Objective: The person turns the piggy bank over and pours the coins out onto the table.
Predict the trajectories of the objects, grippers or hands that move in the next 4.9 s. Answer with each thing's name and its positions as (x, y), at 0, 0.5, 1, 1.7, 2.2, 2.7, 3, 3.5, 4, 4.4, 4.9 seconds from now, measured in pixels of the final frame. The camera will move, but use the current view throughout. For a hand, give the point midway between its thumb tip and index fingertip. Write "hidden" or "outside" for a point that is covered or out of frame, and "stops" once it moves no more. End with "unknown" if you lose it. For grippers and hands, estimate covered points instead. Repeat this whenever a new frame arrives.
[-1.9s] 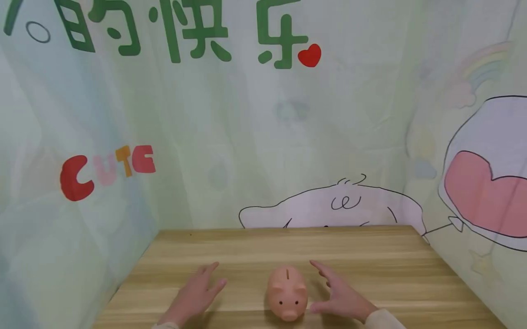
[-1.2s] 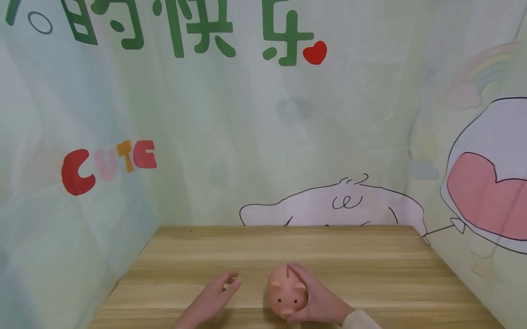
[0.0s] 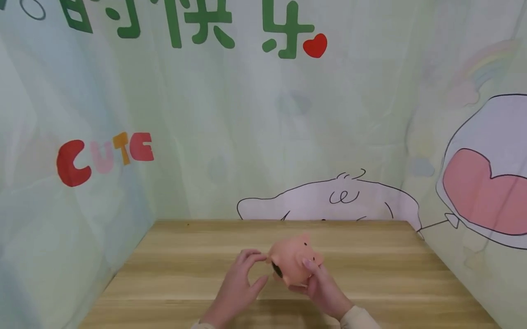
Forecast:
pink piggy bank: (295, 261) (293, 259) (294, 262) (292, 263) (290, 264) (292, 264) (292, 265) (292, 265) (293, 265) (297, 268) (299, 271)
black round stopper: (277, 270) (280, 265) (280, 267) (279, 266) (277, 266) (279, 266) (279, 269) (280, 269) (279, 267) (253, 271) (244, 282)
left hand: (258, 265) (270, 267) (271, 267) (270, 266) (266, 265) (267, 266) (267, 266) (267, 265) (264, 265) (240, 271) (219, 292)

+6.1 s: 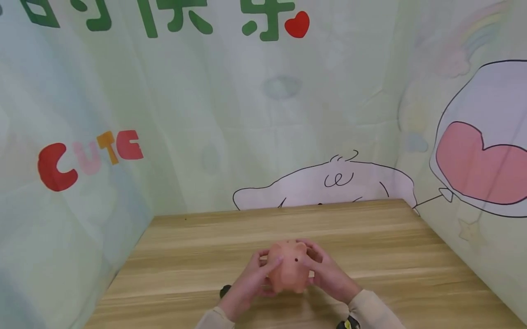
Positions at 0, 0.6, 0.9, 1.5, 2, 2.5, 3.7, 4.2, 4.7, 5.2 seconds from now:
pink piggy bank: (288, 266) (289, 265) (288, 266) (288, 265) (287, 267) (287, 266) (288, 276) (290, 277) (288, 265) (283, 261)
left hand: (266, 250) (269, 254) (267, 255) (267, 255) (268, 255) (265, 253) (265, 268) (266, 270) (265, 253) (262, 246)
right hand: (286, 247) (284, 252) (283, 255) (284, 255) (284, 255) (285, 252) (291, 268) (293, 269) (288, 254) (285, 247)

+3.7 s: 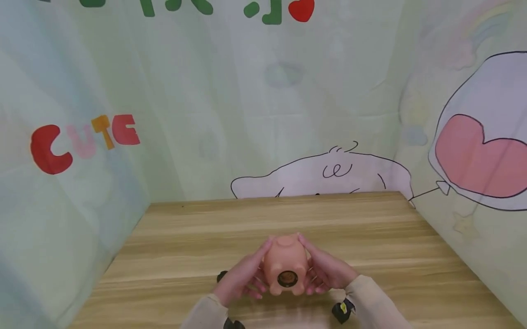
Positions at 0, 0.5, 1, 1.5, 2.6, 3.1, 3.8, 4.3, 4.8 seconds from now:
pink piggy bank: (286, 264) (287, 265) (285, 254) (281, 250) (279, 249) (279, 250) (281, 252) (282, 253) (281, 256)
left hand: (263, 256) (264, 258) (263, 242) (260, 235) (261, 243) (260, 244) (263, 242) (263, 240) (268, 238)
right hand: (289, 257) (290, 258) (286, 243) (283, 236) (278, 245) (278, 246) (279, 243) (279, 243) (273, 240)

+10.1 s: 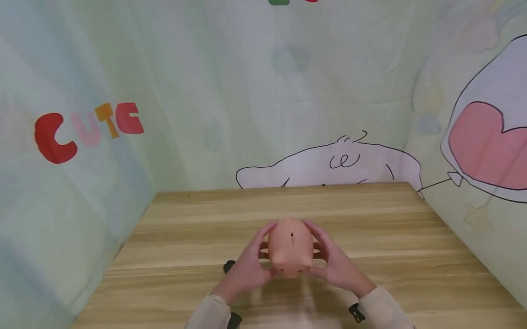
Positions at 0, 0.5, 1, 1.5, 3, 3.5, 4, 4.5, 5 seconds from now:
left hand: (271, 244) (273, 236) (271, 231) (270, 235) (265, 244) (267, 238) (269, 232) (266, 241) (269, 230)
right hand: (292, 243) (294, 236) (292, 231) (292, 236) (300, 243) (293, 238) (291, 234) (292, 239) (291, 232)

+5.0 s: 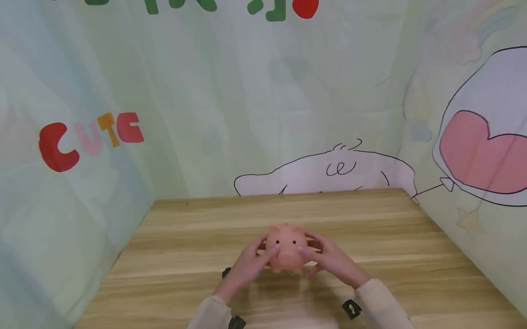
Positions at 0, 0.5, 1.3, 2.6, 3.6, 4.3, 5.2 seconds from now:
pink piggy bank: (287, 248) (287, 244) (288, 245) (288, 245) (287, 243) (290, 259) (288, 250)
left hand: (267, 235) (265, 241) (265, 237) (267, 240) (267, 241) (266, 252) (269, 241)
right hand: (289, 237) (289, 241) (291, 237) (290, 240) (290, 239) (293, 248) (291, 240)

